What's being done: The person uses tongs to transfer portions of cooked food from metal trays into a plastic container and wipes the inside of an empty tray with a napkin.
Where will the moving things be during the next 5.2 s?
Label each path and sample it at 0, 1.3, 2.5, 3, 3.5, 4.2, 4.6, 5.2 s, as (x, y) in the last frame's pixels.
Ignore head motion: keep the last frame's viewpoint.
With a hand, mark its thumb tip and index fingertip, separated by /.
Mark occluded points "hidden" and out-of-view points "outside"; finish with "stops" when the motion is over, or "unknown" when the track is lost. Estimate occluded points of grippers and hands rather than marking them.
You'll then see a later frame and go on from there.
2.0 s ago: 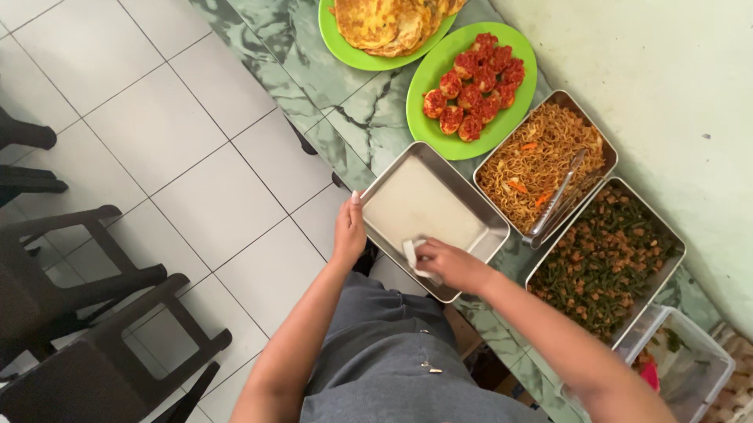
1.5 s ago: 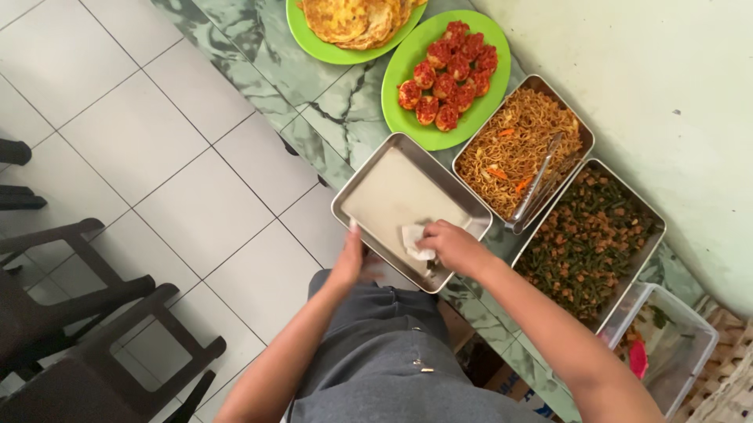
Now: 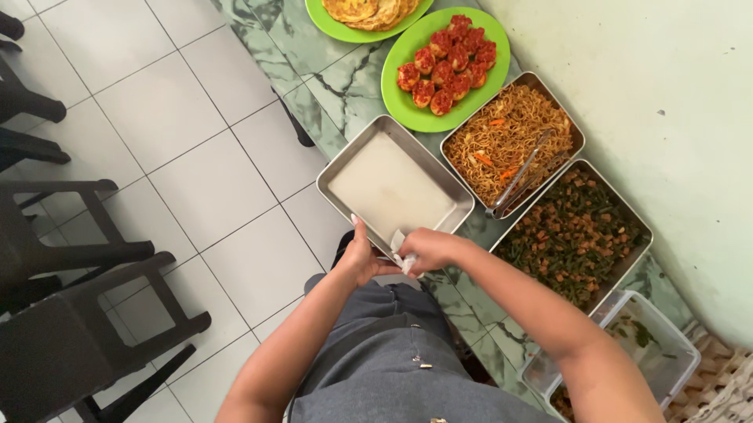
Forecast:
crumpled white napkin: (402, 250) (405, 220) (404, 229) (390, 160) (367, 133) (447, 299) (481, 323) (552, 364)
pink-tipped metal tongs: (590, 353) (590, 353) (590, 353) (590, 353) (590, 353) (590, 353) (590, 353) outside
clear plastic container: (635, 352) (635, 352) (635, 352) (635, 352) (635, 352) (635, 352) (635, 352) (620, 397)
left hand: (355, 216)/(389, 230) (328, 225)/(359, 237) (336, 226)/(361, 238) (364, 152)/(368, 127) (351, 143)/(359, 129) (398, 238)/(411, 235) (464, 310)/(474, 313) (515, 378)/(516, 355)
right hand: (414, 277)/(402, 265) (409, 225)/(412, 208) (408, 246)/(408, 234) (390, 163)/(396, 163) (369, 139)/(372, 135) (449, 309)/(449, 302) (476, 327)/(478, 328) outside

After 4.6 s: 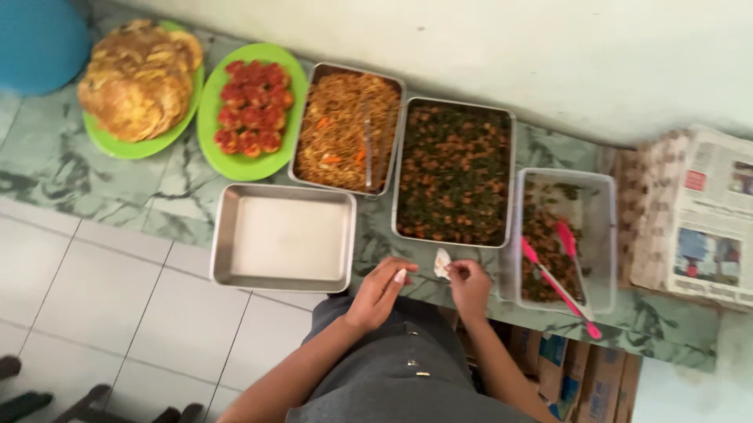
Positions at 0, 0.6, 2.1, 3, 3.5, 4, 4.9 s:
crumpled white napkin: (442, 263) (481, 255) stops
pink-tipped metal tongs: (565, 276) (591, 266) (616, 207) (529, 180) (533, 182) (536, 130) (546, 100)
clear plastic container: (566, 241) (568, 236) (590, 191) (518, 127) (508, 125) (507, 127) (521, 106)
left hand: (400, 273)/(412, 268) (505, 282)/(496, 263) (490, 233)/(478, 181) (437, 174)/(407, 138) (434, 173)/(397, 142) (436, 173)/(386, 141) (441, 161)/(389, 125)
right hand: (449, 266)/(453, 265) (564, 293)/(596, 263) (604, 213)/(598, 182) (538, 186)/(523, 157) (541, 191)/(524, 163) (531, 144)/(521, 120) (542, 115)/(532, 96)

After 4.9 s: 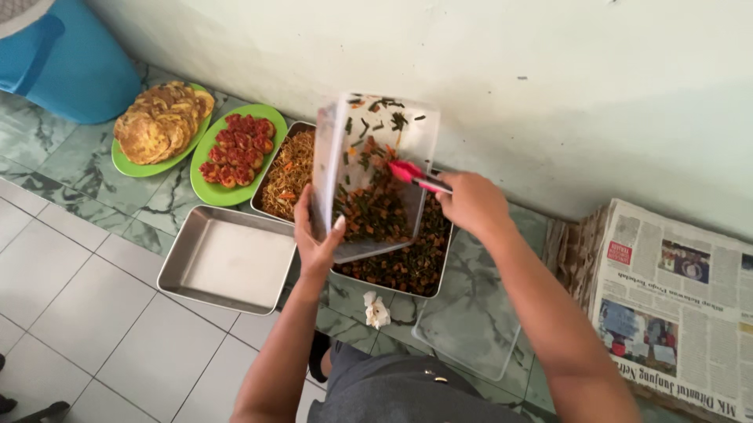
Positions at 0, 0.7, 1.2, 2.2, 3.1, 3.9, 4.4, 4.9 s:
pink-tipped metal tongs: (421, 179) (421, 219) (383, 242) (408, 227) (420, 218) (424, 215) (417, 231) (404, 274)
clear plastic container: (376, 176) (366, 173) (358, 183) (351, 175) (345, 176) (310, 174) (306, 164) (301, 151)
left hand: (342, 221)/(308, 187) (346, 218)/(303, 186) (347, 226)/(303, 201) (359, 211)/(305, 195) (357, 215)/(302, 200) (307, 216)/(260, 206) (302, 210)/(257, 198) (291, 195)/(249, 177)
right hand: (441, 196)/(437, 181) (441, 229)/(434, 217) (402, 269)/(401, 242) (424, 256)/(427, 231) (437, 248)/(438, 223) (442, 236)/(443, 216) (428, 253)/(432, 235) (413, 299)/(421, 275)

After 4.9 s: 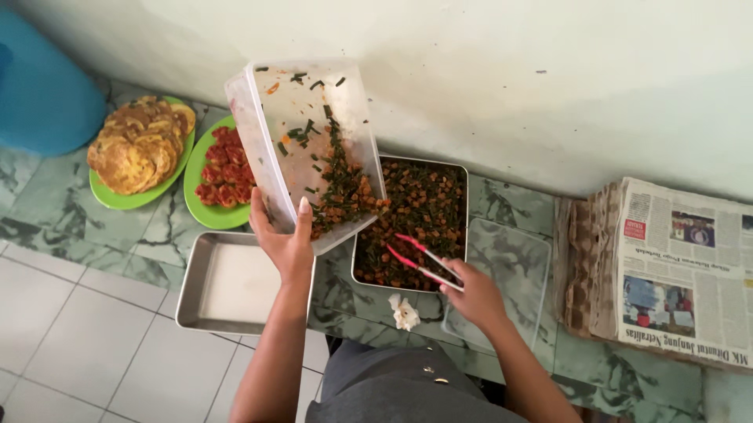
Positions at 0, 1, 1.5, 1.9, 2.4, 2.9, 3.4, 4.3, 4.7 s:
pink-tipped metal tongs: (426, 262) (404, 171) (372, 252) (396, 236) (386, 231) (416, 231) (412, 240) (439, 241) (453, 208)
clear plastic container: (308, 153) (354, 187) (349, 188) (350, 183) (354, 185) (351, 184) (352, 186) (343, 182) (340, 183)
left hand: (306, 203)/(256, 189) (343, 234)/(295, 201) (358, 236)/(296, 207) (372, 239)/(302, 212) (374, 237)/(304, 211) (374, 238)/(303, 211) (374, 238)/(303, 212) (363, 233)/(294, 207) (359, 235)/(291, 210)
right hand: (440, 286)/(444, 261) (413, 197)/(422, 176) (394, 272)/(392, 248) (414, 261)/(411, 235) (406, 262)/(408, 236) (428, 262)/(433, 239) (426, 268)/(431, 243) (455, 267)/(461, 244) (468, 236)/(472, 214)

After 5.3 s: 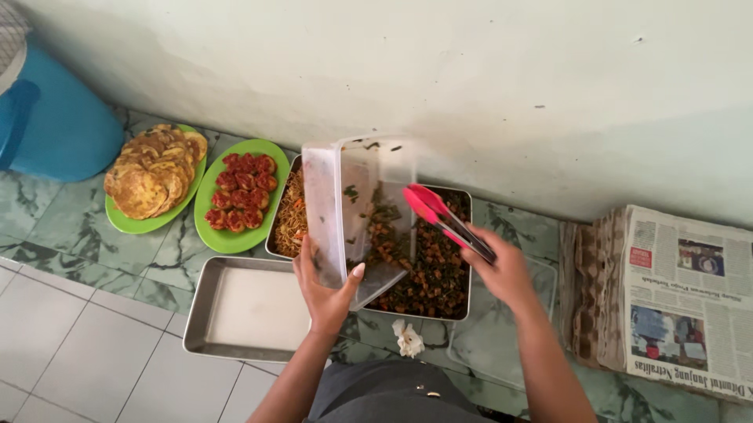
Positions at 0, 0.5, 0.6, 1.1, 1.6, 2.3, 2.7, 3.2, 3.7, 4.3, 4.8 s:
pink-tipped metal tongs: (448, 222) (373, 238) (385, 217) (394, 251) (414, 273) (429, 277) (415, 262) (414, 254) (435, 262) (420, 244) (410, 293)
clear plastic container: (360, 220) (374, 222) (380, 223) (391, 214) (388, 213) (390, 216) (380, 218) (382, 223) (374, 225) (375, 239) (368, 228)
left hand: (361, 269)/(305, 238) (337, 262)/(311, 232) (344, 263)/(315, 230) (352, 261)/(321, 222) (354, 259)/(318, 222) (361, 263)/(322, 223) (371, 260)/(318, 226) (381, 268)/(325, 231) (378, 267)/(320, 231) (378, 280)/(322, 239) (370, 269)/(313, 231)
right hand: (464, 253)/(471, 228) (397, 249)/(387, 223) (411, 238)/(403, 210) (425, 271)/(412, 250) (445, 292)/(434, 266) (455, 299)/(448, 269) (441, 295)/(435, 262) (433, 287)/(437, 260) (442, 298)/(456, 274) (419, 277)/(440, 256) (427, 330)/(440, 298)

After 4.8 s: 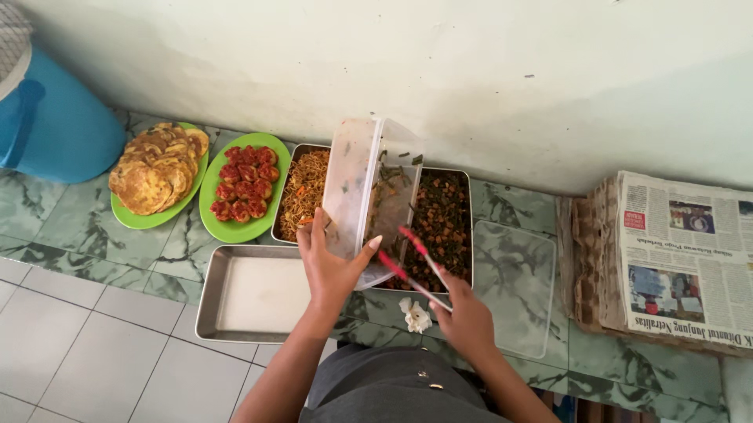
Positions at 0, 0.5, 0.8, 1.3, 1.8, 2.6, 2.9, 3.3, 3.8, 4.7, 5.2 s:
pink-tipped metal tongs: (416, 268) (394, 268) (393, 263) (407, 249) (425, 223) (414, 213) (407, 206) (435, 201) (362, 180) (361, 253) (390, 247)
clear plastic container: (372, 202) (378, 202) (357, 200) (351, 200) (360, 201) (378, 204) (379, 206) (370, 206) (367, 197) (381, 185) (371, 184)
left hand: (377, 242)/(318, 209) (374, 251)/(316, 215) (369, 251)/(303, 223) (391, 248)/(313, 236) (393, 237)/(322, 236) (399, 238)/(326, 231) (395, 243)/(324, 225) (382, 242)/(315, 217) (328, 229)/(303, 211) (327, 229)/(311, 199) (353, 236)/(305, 196)
right hand: (435, 302)/(445, 271) (406, 298)/(413, 266) (412, 291)/(415, 257) (424, 276)/(423, 243) (443, 250)/(448, 217) (433, 242)/(438, 210) (422, 240)/(430, 211) (436, 235)/(455, 212) (381, 210)/(389, 182) (387, 265)/(372, 239) (412, 264)/(401, 242)

